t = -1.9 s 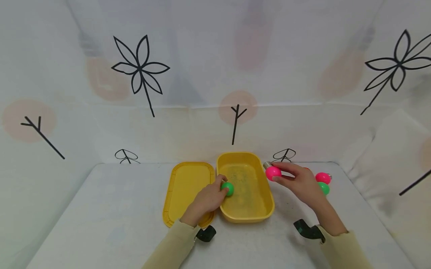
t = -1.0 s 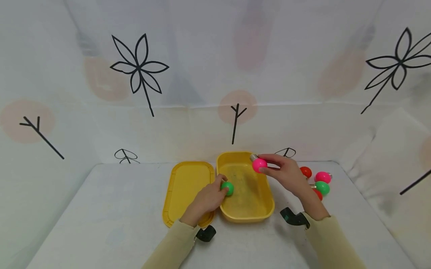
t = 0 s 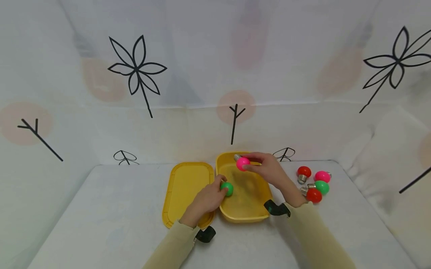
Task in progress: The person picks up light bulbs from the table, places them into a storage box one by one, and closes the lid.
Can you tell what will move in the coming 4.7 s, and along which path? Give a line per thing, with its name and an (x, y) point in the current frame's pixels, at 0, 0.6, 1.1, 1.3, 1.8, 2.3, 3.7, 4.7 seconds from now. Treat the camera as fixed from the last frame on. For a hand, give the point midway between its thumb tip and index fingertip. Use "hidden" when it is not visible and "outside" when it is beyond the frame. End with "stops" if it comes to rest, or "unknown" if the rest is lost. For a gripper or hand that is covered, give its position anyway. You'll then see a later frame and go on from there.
pink light bulb: (242, 163) (234, 166) (234, 165) (234, 165) (235, 164) (233, 169) (232, 175) (233, 178)
right hand: (248, 162) (240, 165) (240, 164) (240, 164) (240, 163) (238, 168) (238, 174) (238, 178)

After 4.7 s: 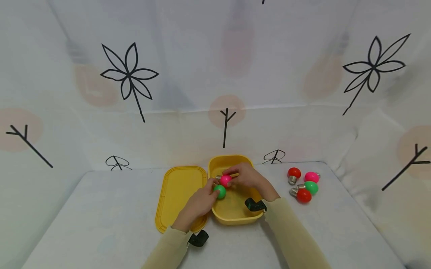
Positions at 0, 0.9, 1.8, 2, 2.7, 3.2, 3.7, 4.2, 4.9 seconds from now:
right hand: (231, 180) (231, 176) (231, 169) (232, 169) (249, 167) (267, 172) (283, 177) (294, 182) (311, 185)

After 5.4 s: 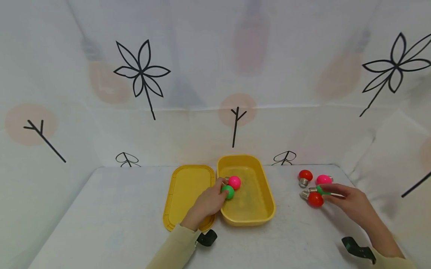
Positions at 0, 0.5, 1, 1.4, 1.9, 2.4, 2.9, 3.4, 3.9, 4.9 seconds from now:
right hand: (329, 192) (326, 195) (324, 197) (322, 198) (318, 200) (317, 202) (316, 203) (317, 203) (317, 203) (316, 198)

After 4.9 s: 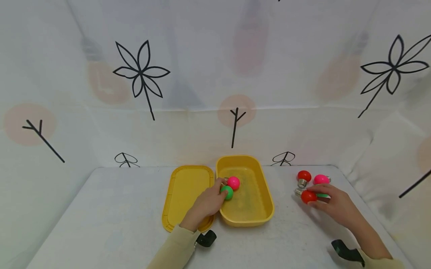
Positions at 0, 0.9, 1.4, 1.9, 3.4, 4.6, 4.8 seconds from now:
red light bulb: (307, 196) (303, 194) (298, 191) (294, 189) (276, 182) (266, 176) (264, 175)
right hand: (315, 198) (310, 196) (305, 193) (301, 191) (284, 183) (272, 178) (269, 177)

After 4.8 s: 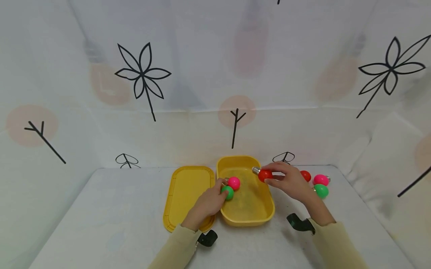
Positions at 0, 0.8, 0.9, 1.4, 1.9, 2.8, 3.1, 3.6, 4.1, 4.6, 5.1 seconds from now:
red light bulb: (264, 175) (254, 169) (253, 168) (246, 167) (241, 166) (236, 167) (236, 168) (236, 170) stops
right hand: (269, 177) (261, 170) (259, 169) (251, 167) (248, 166) (242, 169) (242, 169) (242, 170) stops

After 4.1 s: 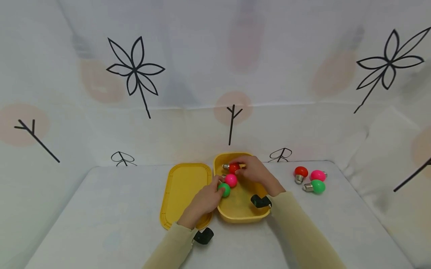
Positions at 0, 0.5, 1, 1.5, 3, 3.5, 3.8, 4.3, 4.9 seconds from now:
right hand: (239, 169) (239, 170) (239, 171) (239, 169) (241, 161) (244, 161) (246, 160) (257, 160) (273, 163)

